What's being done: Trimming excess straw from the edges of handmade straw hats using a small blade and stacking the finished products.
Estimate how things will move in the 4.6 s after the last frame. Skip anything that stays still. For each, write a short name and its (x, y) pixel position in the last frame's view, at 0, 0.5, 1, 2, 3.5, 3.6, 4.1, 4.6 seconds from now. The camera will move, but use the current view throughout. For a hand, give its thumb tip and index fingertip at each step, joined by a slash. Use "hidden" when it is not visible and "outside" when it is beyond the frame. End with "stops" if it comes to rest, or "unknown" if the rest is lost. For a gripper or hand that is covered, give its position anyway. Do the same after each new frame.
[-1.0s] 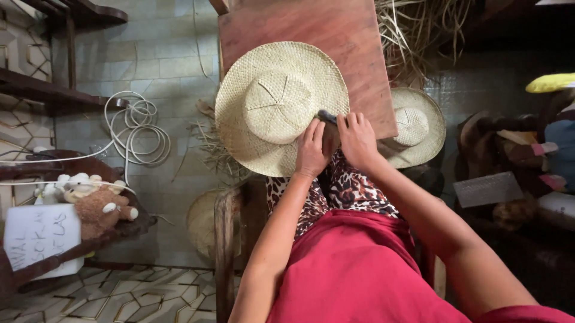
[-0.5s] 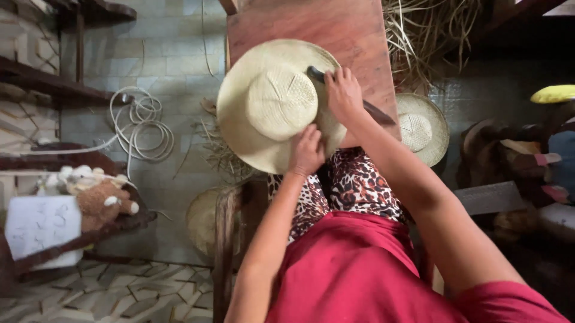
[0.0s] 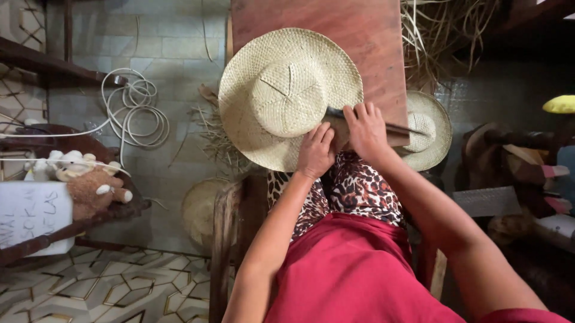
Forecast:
wide-brimmed woven straw hat: (290, 99) (288, 103) (288, 110) (286, 111) (288, 102) (287, 101) (287, 101) (282, 102)
long dark metal blade tool: (373, 123) (367, 87) (377, 118) (369, 98) (374, 128) (372, 114) (374, 132) (362, 83)
left hand: (330, 145)/(334, 130) (332, 143)/(331, 141) (335, 144)/(338, 134) (338, 146)/(341, 136) (329, 142)/(332, 132) (327, 144)/(330, 136) (328, 143)/(332, 128) (326, 144)/(326, 142)
right hand: (352, 125)/(347, 112) (353, 83)/(346, 70) (354, 116)/(353, 105) (345, 95)/(342, 81) (350, 123)/(350, 115) (345, 108)/(344, 100) (352, 128)/(350, 115) (337, 78)/(337, 62)

